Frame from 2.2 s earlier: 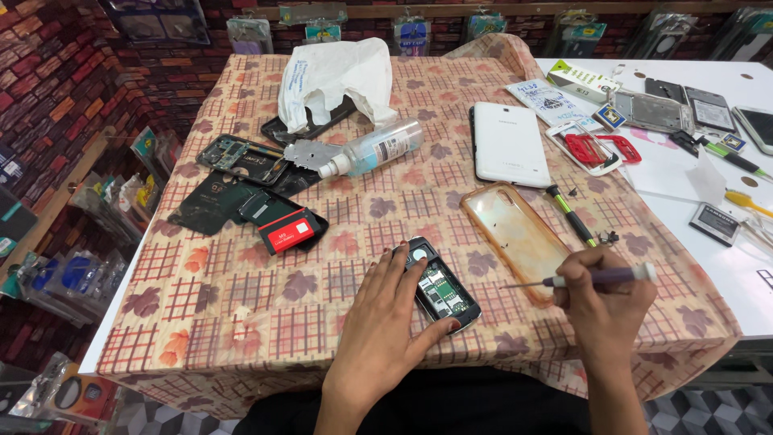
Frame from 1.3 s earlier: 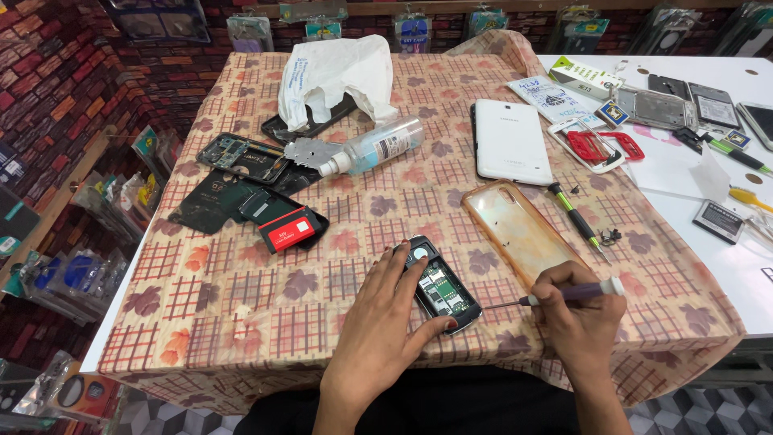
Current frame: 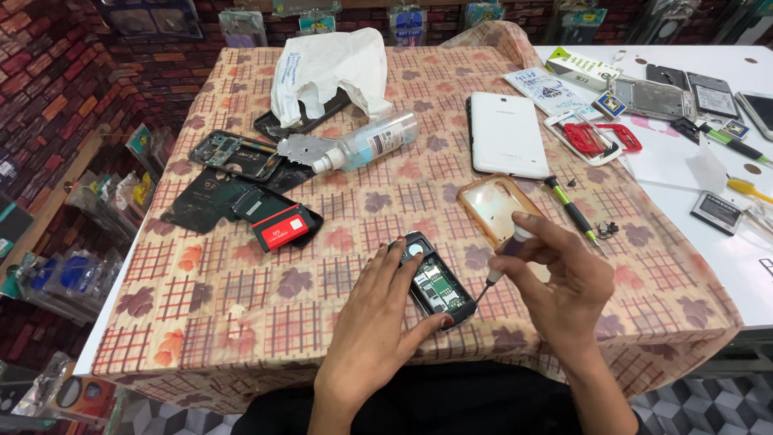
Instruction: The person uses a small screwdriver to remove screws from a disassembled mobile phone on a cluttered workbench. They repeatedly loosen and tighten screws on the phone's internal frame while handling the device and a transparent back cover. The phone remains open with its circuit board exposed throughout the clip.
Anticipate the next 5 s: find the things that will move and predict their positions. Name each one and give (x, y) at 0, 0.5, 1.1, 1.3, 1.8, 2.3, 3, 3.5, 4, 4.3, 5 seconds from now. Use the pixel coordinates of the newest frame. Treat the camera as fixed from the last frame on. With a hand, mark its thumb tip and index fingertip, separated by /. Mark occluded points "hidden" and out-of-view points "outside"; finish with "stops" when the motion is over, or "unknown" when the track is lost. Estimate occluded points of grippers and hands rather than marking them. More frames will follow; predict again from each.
purple and white screwdriver: (505, 257) (505, 261) (480, 272) (513, 261) (518, 275) (522, 259) (560, 213) (555, 216) (580, 225) (565, 275) (553, 293)
left hand: (446, 318)/(413, 252) (444, 317)/(413, 255) (442, 318)/(413, 253) (442, 319)/(412, 254) (443, 319)/(413, 255) (446, 320)/(414, 258) (467, 310)/(415, 267) (462, 311)/(420, 269) (454, 310)/(435, 292) (458, 317)/(466, 299) (468, 318)/(463, 306)
right hand: (504, 252)/(519, 215) (496, 254)/(528, 232) (484, 281)/(493, 247) (499, 277)/(539, 234) (504, 286)/(547, 246) (505, 280)/(557, 231) (545, 225)/(606, 192) (542, 229)/(598, 196) (560, 231)/(640, 206) (548, 281)/(631, 254) (529, 301)/(605, 295)

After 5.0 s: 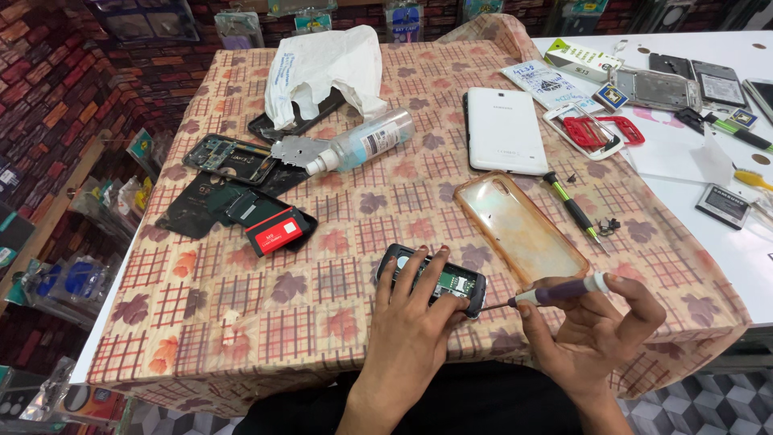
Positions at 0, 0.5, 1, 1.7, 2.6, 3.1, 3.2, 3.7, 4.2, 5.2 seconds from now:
purple and white screwdriver: (550, 294) (552, 301) (548, 303) (563, 334) (552, 346) (554, 335) (551, 336) (544, 304) (503, 278) (513, 267)
left hand: (464, 319)/(459, 307) (461, 316)/(459, 301) (458, 318)/(460, 302) (463, 315)/(461, 302) (450, 316)/(459, 300) (455, 314)/(459, 301) (458, 314)/(460, 299) (456, 315)/(460, 299) (445, 325)/(459, 294) (446, 318)/(457, 299)
right hand: (526, 302)/(602, 296) (533, 306)/(593, 285) (530, 307)/(592, 300) (578, 345)/(571, 315) (525, 333)/(597, 368) (530, 330)/(594, 354) (524, 340)/(567, 329) (521, 311)/(584, 307) (488, 295)/(522, 255) (494, 288)/(547, 244)

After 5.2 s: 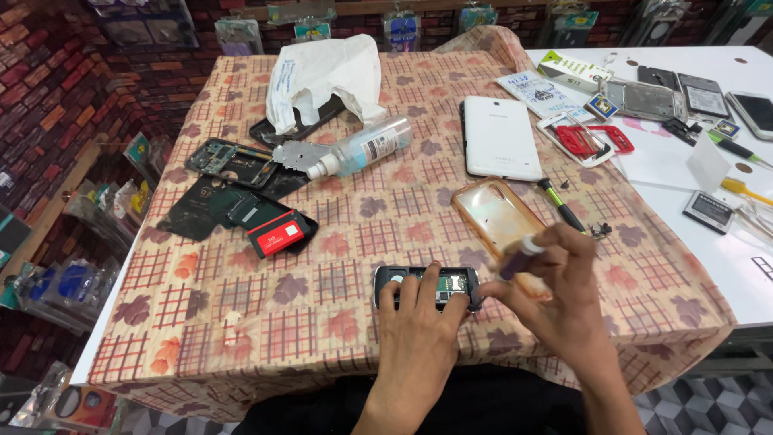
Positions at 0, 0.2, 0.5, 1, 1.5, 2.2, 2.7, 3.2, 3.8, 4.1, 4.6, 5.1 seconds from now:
small black phone with exposed circuit board: (426, 289) (426, 289) (427, 288) (428, 289) (442, 285) (445, 275) (447, 269) stops
purple and white screwdriver: (511, 268) (509, 281) (524, 274) (573, 217) (548, 221) (563, 265) (552, 303) (552, 303) (552, 303) (552, 304) (549, 306) (487, 292)
left hand: (446, 319)/(456, 300) (448, 318)/(457, 296) (442, 323)/(457, 297) (386, 320)/(391, 293) (426, 336)/(421, 319) (426, 329)/(434, 301) (445, 325)/(451, 295) (450, 320)/(452, 295) (450, 321)/(454, 295) (449, 323)/(455, 296) (442, 337)/(455, 298) (454, 317)/(453, 293)
right hand: (493, 289)/(544, 246) (491, 294)/(549, 254) (498, 286)/(565, 249) (566, 217)/(622, 203) (541, 224)/(592, 204) (560, 265)/(625, 261) (550, 303)/(615, 297) (552, 303)/(618, 297) (549, 303)/(616, 299) (549, 302)/(619, 295) (545, 309)/(603, 291) (476, 309)/(505, 275)

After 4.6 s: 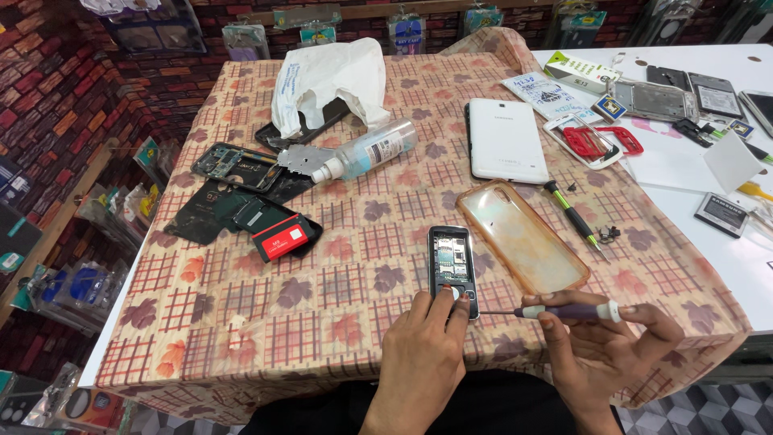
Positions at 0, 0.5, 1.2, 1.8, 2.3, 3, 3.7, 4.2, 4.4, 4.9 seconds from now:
small black phone with exposed circuit board: (453, 272) (451, 273) (452, 275) (442, 275) (425, 283) (421, 292) stops
purple and white screwdriver: (556, 312) (492, 297) (509, 289) (516, 270) (548, 218) (531, 218) (546, 279) (539, 279) stops
left hand: (446, 343)/(460, 303) (459, 322)/(457, 298) (446, 329)/(456, 302) (442, 351)/(452, 312) (432, 328)/(449, 301) (446, 319)/(451, 303) (455, 321)/(453, 304) stops
right hand: (551, 314)/(611, 297) (481, 315)/(510, 281) (480, 299)/(545, 266) (497, 284)/(553, 239) (537, 225)/(591, 211) (524, 225)/(569, 213) (533, 285)/(604, 255) (526, 285)/(579, 264) (523, 287)/(593, 258) (525, 289)/(594, 263)

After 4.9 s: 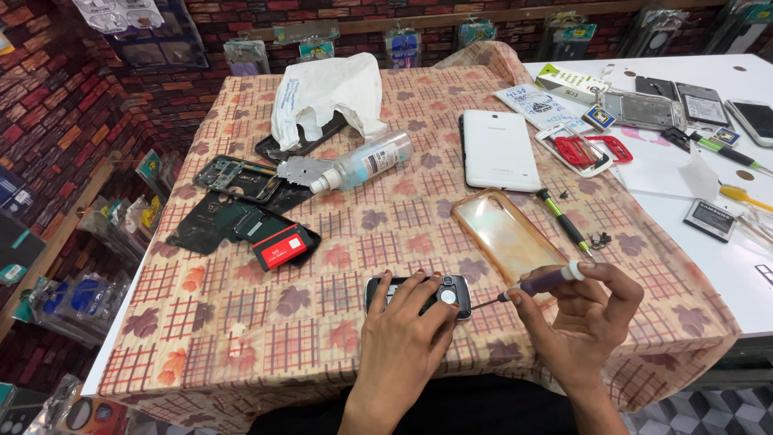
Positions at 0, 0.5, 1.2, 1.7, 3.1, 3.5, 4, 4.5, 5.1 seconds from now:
purple and white screwdriver: (533, 286) (531, 288) (536, 298) (541, 312) (490, 281) (480, 265) (477, 275) (493, 264) (617, 238)
left hand: (452, 323)/(448, 309) (452, 324)/(448, 311) (452, 321)/(447, 312) (452, 320)/(447, 311) (452, 322)/(447, 310) (416, 328)/(441, 300) (418, 334)/(445, 304) (403, 325)/(419, 284) (430, 329)/(410, 289)
right hand: (519, 294)/(584, 268) (517, 295)/(577, 266) (518, 306)/(582, 286) (525, 313)/(593, 314) (471, 292)/(514, 248) (466, 283)/(494, 230) (466, 293)/(490, 243) (487, 293)/(512, 238) (590, 241)/(668, 240)

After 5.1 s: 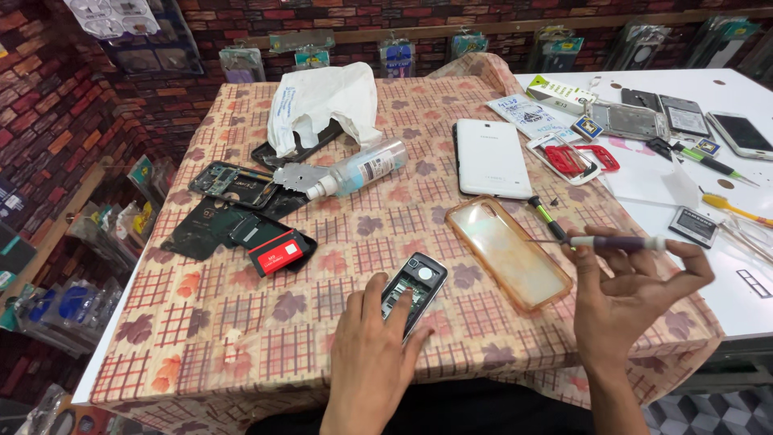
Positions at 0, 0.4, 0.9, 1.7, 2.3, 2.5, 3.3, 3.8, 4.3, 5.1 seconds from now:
purple and white screwdriver: (604, 243) (571, 257) (565, 261) (493, 304) (489, 302) (488, 303) (464, 303) (463, 287) (469, 293) (466, 300)
left hand: (424, 332)/(404, 292) (414, 358)/(420, 319) (400, 352)/(411, 329) (426, 348)/(438, 321) (425, 352)/(437, 323) (423, 354)/(438, 324) (423, 352)/(437, 324) (423, 352)/(436, 326) (423, 348)/(438, 321) (423, 353)/(435, 329)
right hand: (579, 246)/(652, 245) (555, 258)/(623, 241) (549, 264)/(615, 241) (484, 315)/(537, 282) (482, 310)/(532, 276) (481, 311)/(530, 277) (465, 315)/(493, 276) (457, 310)/(484, 258) (452, 312)/(491, 264) (452, 318)/(492, 273)

